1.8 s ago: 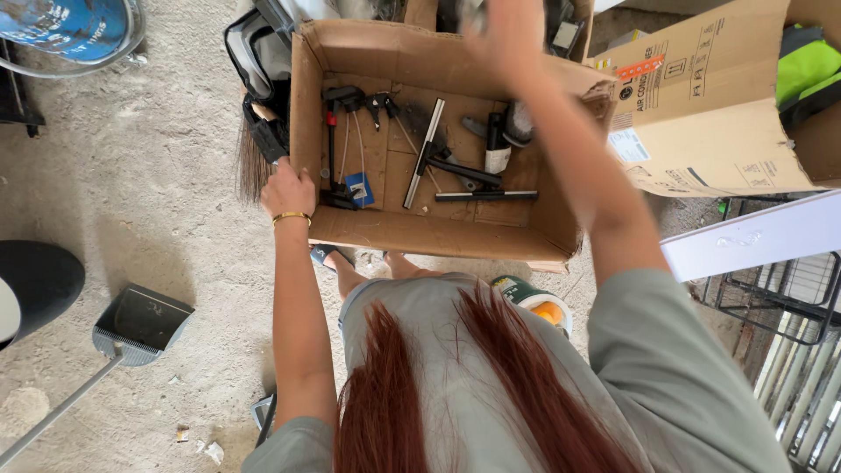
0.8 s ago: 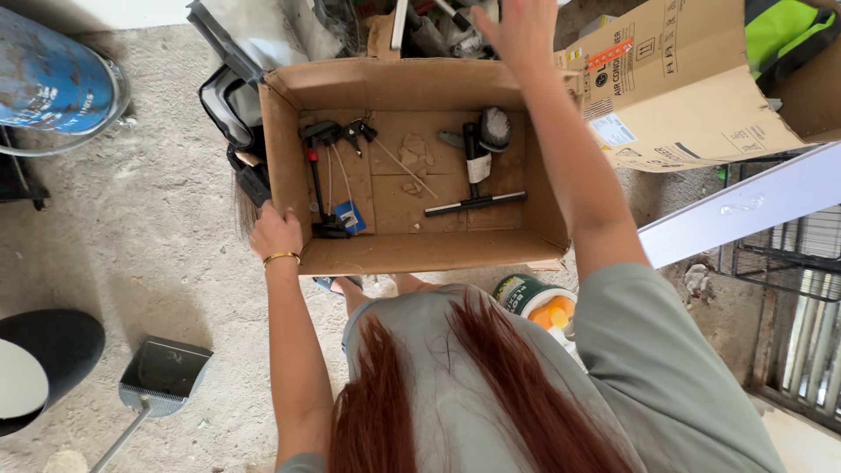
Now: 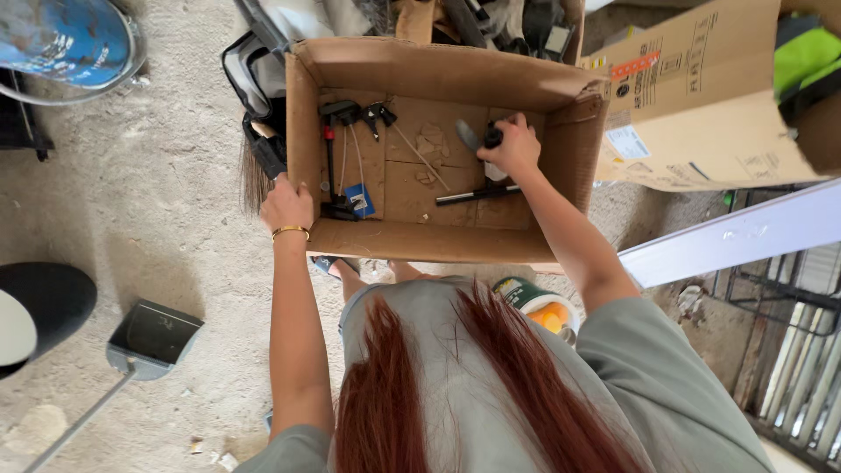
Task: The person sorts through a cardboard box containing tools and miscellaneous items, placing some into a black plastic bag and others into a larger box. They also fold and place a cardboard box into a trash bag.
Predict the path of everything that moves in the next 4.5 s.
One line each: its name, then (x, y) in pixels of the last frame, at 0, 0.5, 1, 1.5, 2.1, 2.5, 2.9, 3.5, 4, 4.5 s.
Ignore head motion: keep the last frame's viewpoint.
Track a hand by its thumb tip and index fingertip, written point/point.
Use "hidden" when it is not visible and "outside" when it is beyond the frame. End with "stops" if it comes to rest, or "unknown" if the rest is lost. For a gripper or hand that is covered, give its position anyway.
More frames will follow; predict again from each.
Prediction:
open brown cardboard box: (442, 152) (428, 154) (438, 156) (438, 162) (424, 164) (440, 162) (443, 157) (442, 165) (436, 159) (440, 158)
black spray nozzle with white tube: (378, 118) (378, 118) (378, 118) (336, 127) (400, 119) (464, 111) (461, 132) (414, 93) hidden hidden
left hand: (302, 182)/(286, 178) (298, 188)/(285, 185) (295, 193)/(284, 186) (291, 198)/(282, 189) (298, 199)/(289, 190) (301, 198)/(291, 189) (301, 197)/(289, 188) (299, 201)/(285, 192) (299, 198)/(285, 195) (303, 176)/(289, 187)
right hand: (482, 154)/(496, 126) outside (327, 158)/(358, 117) (337, 161)/(349, 123) unknown

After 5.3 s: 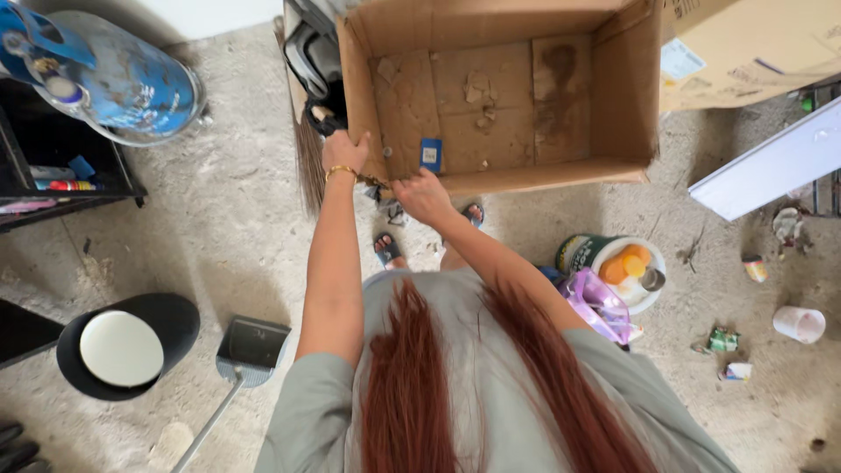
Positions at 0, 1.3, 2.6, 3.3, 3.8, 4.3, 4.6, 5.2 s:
open brown cardboard box: (502, 92) (514, 117) (534, 147) (517, 135) (519, 125) (518, 126) (527, 107) (526, 94)
left hand: (368, 139)/(350, 146) (450, 181)/(411, 145) (490, 167)/(467, 176) (477, 164)/(468, 161) (418, 170)/(438, 117) (420, 129)/(405, 109) (434, 174)/(396, 139) (552, 157)/(544, 119)
right hand: (402, 193)/(404, 193) (448, 217)/(449, 180) (433, 224)/(453, 230) (385, 221)/(408, 217) (365, 220)/(387, 210) (383, 185)/(383, 171) (401, 162)/(399, 149) (541, 150)/(553, 134)

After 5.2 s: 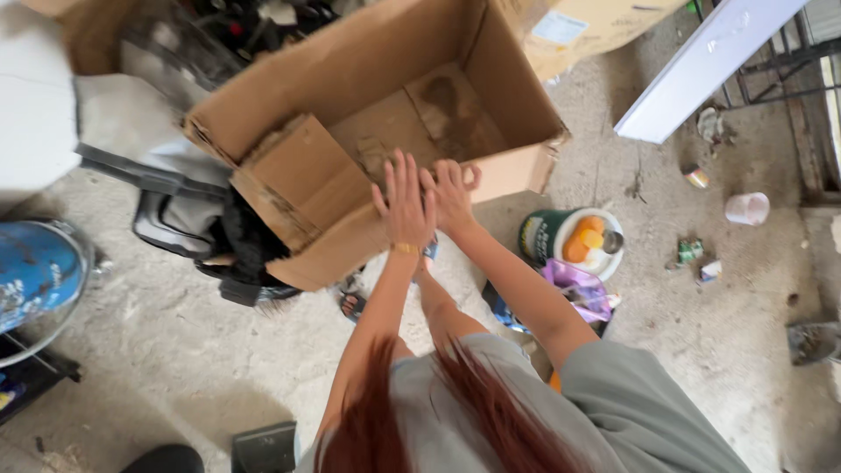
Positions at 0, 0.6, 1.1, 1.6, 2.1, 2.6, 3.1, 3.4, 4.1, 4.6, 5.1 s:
open brown cardboard box: (378, 142) (394, 132) (396, 138) (389, 142) (400, 144) (411, 147) (429, 129) (412, 128) (411, 99) (433, 95) (425, 131)
left hand: (432, 194)/(408, 161) (438, 157)/(417, 150) (437, 160)/(416, 152) (420, 163)/(400, 157) (429, 161)/(414, 151) (427, 166)/(414, 156) (600, 100)/(567, 98) (577, 95)/(561, 115) (554, 96)/(535, 118) (523, 100)/(503, 125) (547, 162)/(528, 173)
right hand: (419, 190)/(424, 171) (539, 99)/(546, 97) (550, 95)/(547, 98) (529, 99)/(544, 95) (526, 59)/(550, 54) (547, 37)/(548, 32) (541, 33)/(547, 29) (518, 6)/(536, 3) (524, 5)/outside (550, 108)/(552, 9) (553, 182)/(546, 164)

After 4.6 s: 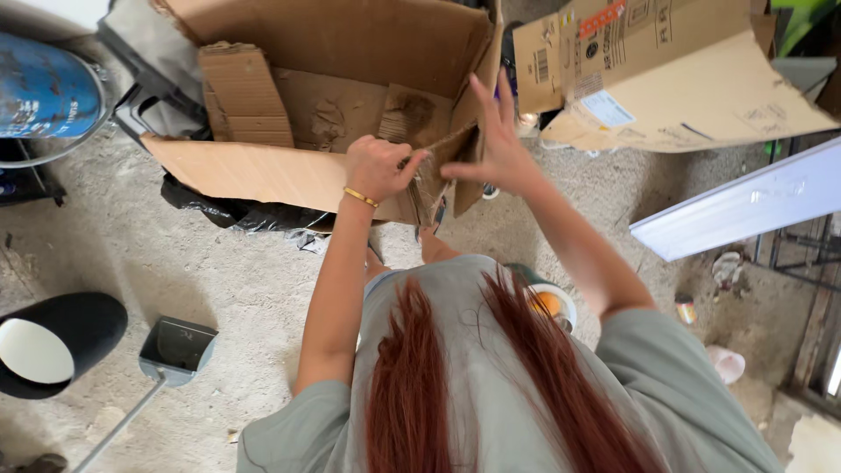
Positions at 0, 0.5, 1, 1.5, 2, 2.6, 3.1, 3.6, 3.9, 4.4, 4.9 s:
open brown cardboard box: (335, 108) (335, 137) (342, 151) (334, 136) (348, 147) (339, 147) (330, 166) (324, 158) (328, 162) (314, 170) (315, 174)
left hand: (425, 153)/(401, 167) (440, 221)/(422, 222) (440, 160)/(427, 176) (430, 169)/(421, 185) (420, 184)/(359, 170) (431, 158)/(390, 136) (386, 224)/(340, 225) (387, 204)/(346, 205) (404, 206)/(350, 232) (414, 192)/(356, 224) (419, 196)/(360, 231)
right hand: (444, 173)/(475, 81) (440, 242)/(444, 222) (433, 207)/(451, 210) (427, 213)/(444, 216) (504, 168)/(514, 121) (455, 188)/(455, 134) (379, 173)/(373, 138) (372, 108)/(373, 58) (399, 72)/(393, 57) (415, 167)/(396, 123) (354, 132)/(329, 103)

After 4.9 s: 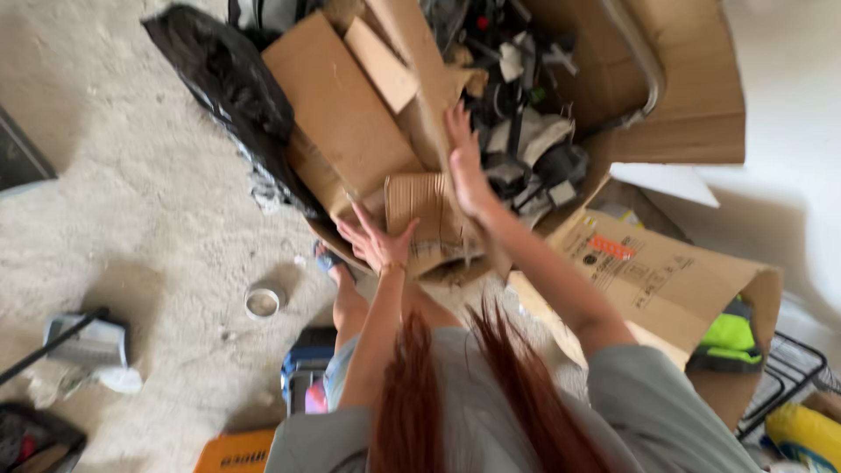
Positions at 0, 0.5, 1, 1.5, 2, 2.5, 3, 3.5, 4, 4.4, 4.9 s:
open brown cardboard box: (381, 138) (402, 133) (405, 145) (379, 158) (251, 381) (236, 406) outside outside outside outside outside
small crumpled black plastic bag: (230, 92) (230, 92) (230, 92) (210, 122) (59, 356) (177, 402) outside outside outside outside outside
left hand: (419, 227)/(353, 205) (387, 235)/(351, 226) (413, 256)/(357, 242) (400, 312)/(338, 276) (357, 459)/(289, 438) (348, 433)/(287, 431) outside outside outside outside outside
right hand: (457, 155)/(452, 115) (377, 148)/(394, 114) (439, 178)/(485, 153) (449, 219)/(465, 175) (365, 373)/(326, 324) (293, 406)/(266, 371) (161, 471)/(124, 459) outside outside outside outside

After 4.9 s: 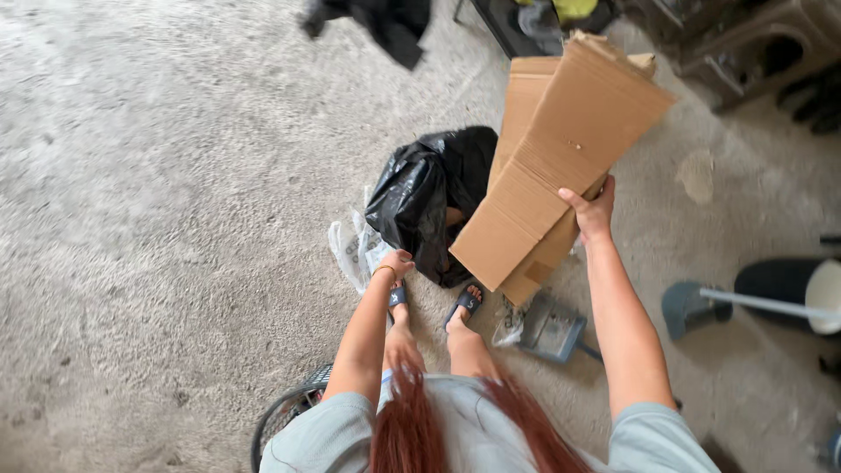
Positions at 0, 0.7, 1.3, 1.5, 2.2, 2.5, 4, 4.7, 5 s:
open brown cardboard box: (552, 171) (579, 166) (440, 234) (435, 238) (476, 229) (442, 213) (340, 168) stops
large black trash bag: (431, 204) (431, 204) (414, 146) (416, 159) (390, 171) (373, 180) (336, 193) (390, 186) (477, 210)
left hand: (418, 263)/(415, 256) (395, 198)/(388, 178) (347, 219)/(327, 199) (345, 240)/(315, 220) (333, 245)/(335, 231) (306, 263)/(303, 252) (230, 290)/(218, 276) (350, 260)/(346, 252) (423, 273)/(427, 257)
right hand: (562, 189)/(593, 168) (542, 225)/(568, 207) (464, 254)/(472, 217) (450, 236)/(457, 208) (448, 252)/(448, 202) (384, 223)/(385, 186) (367, 205)/(373, 191) (408, 247)/(419, 230) (509, 299)/(522, 289)

